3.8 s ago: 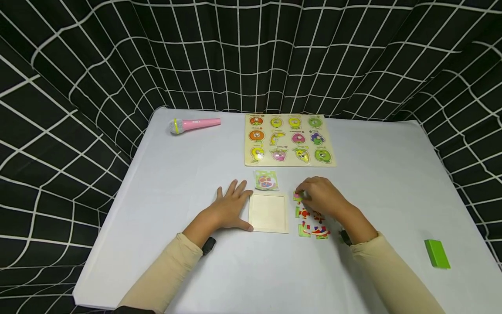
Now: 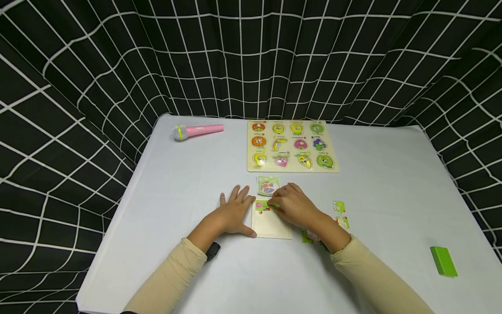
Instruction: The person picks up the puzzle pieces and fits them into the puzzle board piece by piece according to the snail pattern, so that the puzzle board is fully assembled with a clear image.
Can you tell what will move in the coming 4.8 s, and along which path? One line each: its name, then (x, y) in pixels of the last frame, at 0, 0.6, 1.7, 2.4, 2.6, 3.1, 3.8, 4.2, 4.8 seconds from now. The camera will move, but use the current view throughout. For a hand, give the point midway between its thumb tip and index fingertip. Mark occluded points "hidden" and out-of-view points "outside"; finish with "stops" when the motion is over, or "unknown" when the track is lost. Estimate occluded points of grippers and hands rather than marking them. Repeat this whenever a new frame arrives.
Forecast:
green corner puzzle piece with white lettering: (339, 207) (339, 207) (340, 209) (323, 206) (301, 208) (283, 209) stops
right hand: (277, 209) (277, 211) (348, 211) (331, 207) (311, 209) (290, 211) (289, 211) (303, 215) (312, 222)

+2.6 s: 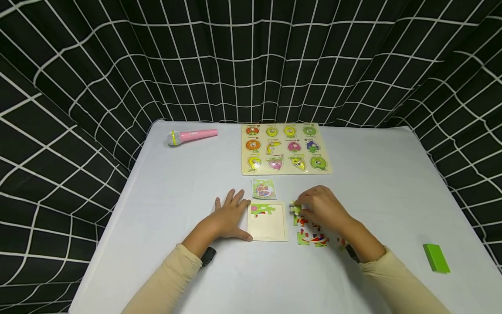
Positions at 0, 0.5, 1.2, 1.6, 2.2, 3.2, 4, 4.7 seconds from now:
green corner puzzle piece with white lettering: (296, 209) (278, 211) stops
green and red edge puzzle piece: (300, 222) hidden hidden hidden (300, 220) (257, 219) stops
right hand: (305, 210) (285, 213) (284, 213) (298, 217) (306, 223) (264, 221) (264, 220) (314, 219)

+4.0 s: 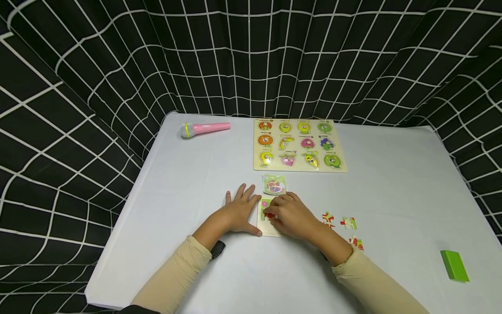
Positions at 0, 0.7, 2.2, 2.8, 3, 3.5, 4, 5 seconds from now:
red snail shell puzzle piece: (328, 219) (327, 215) (285, 216) (276, 216) stops
white, green and red edge puzzle piece: (348, 223) (348, 223) (348, 223) (348, 223) (348, 223) (348, 222) (348, 221) (336, 219)
right hand: (275, 217) (326, 218) (293, 218) (283, 218) (284, 218) (312, 216) (347, 222) (344, 221)

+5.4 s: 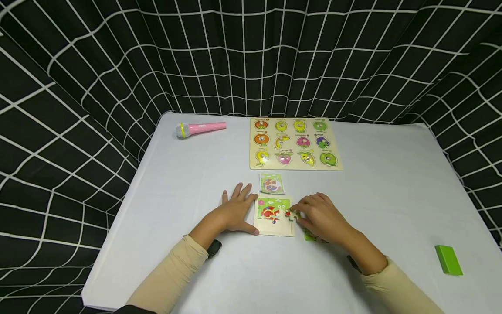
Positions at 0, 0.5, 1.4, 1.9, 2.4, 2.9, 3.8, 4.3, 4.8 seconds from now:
lime and white corner puzzle piece: (309, 236) hidden hidden (310, 235) (309, 234) (300, 228) (263, 224) stops
right hand: (300, 218) (289, 219) (294, 220) (315, 232) (316, 233) (307, 228) (272, 226) stops

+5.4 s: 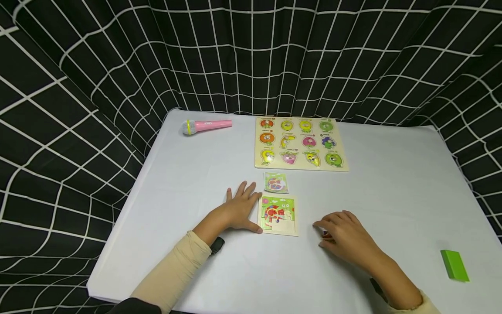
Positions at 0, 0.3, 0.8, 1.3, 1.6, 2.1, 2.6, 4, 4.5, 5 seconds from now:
red and purple striped puzzle piece: (326, 235) (330, 237) (329, 237) (313, 231) (291, 226) (277, 224) stops
red and green corner puzzle piece: (355, 242) (355, 242) (355, 242) (355, 242) (355, 242) (355, 242) (355, 242) (356, 242) (336, 233) hidden
right hand: (323, 236) (334, 240) (334, 240) (319, 233) (299, 228) (283, 227) (282, 226) (357, 243) (339, 235) unknown

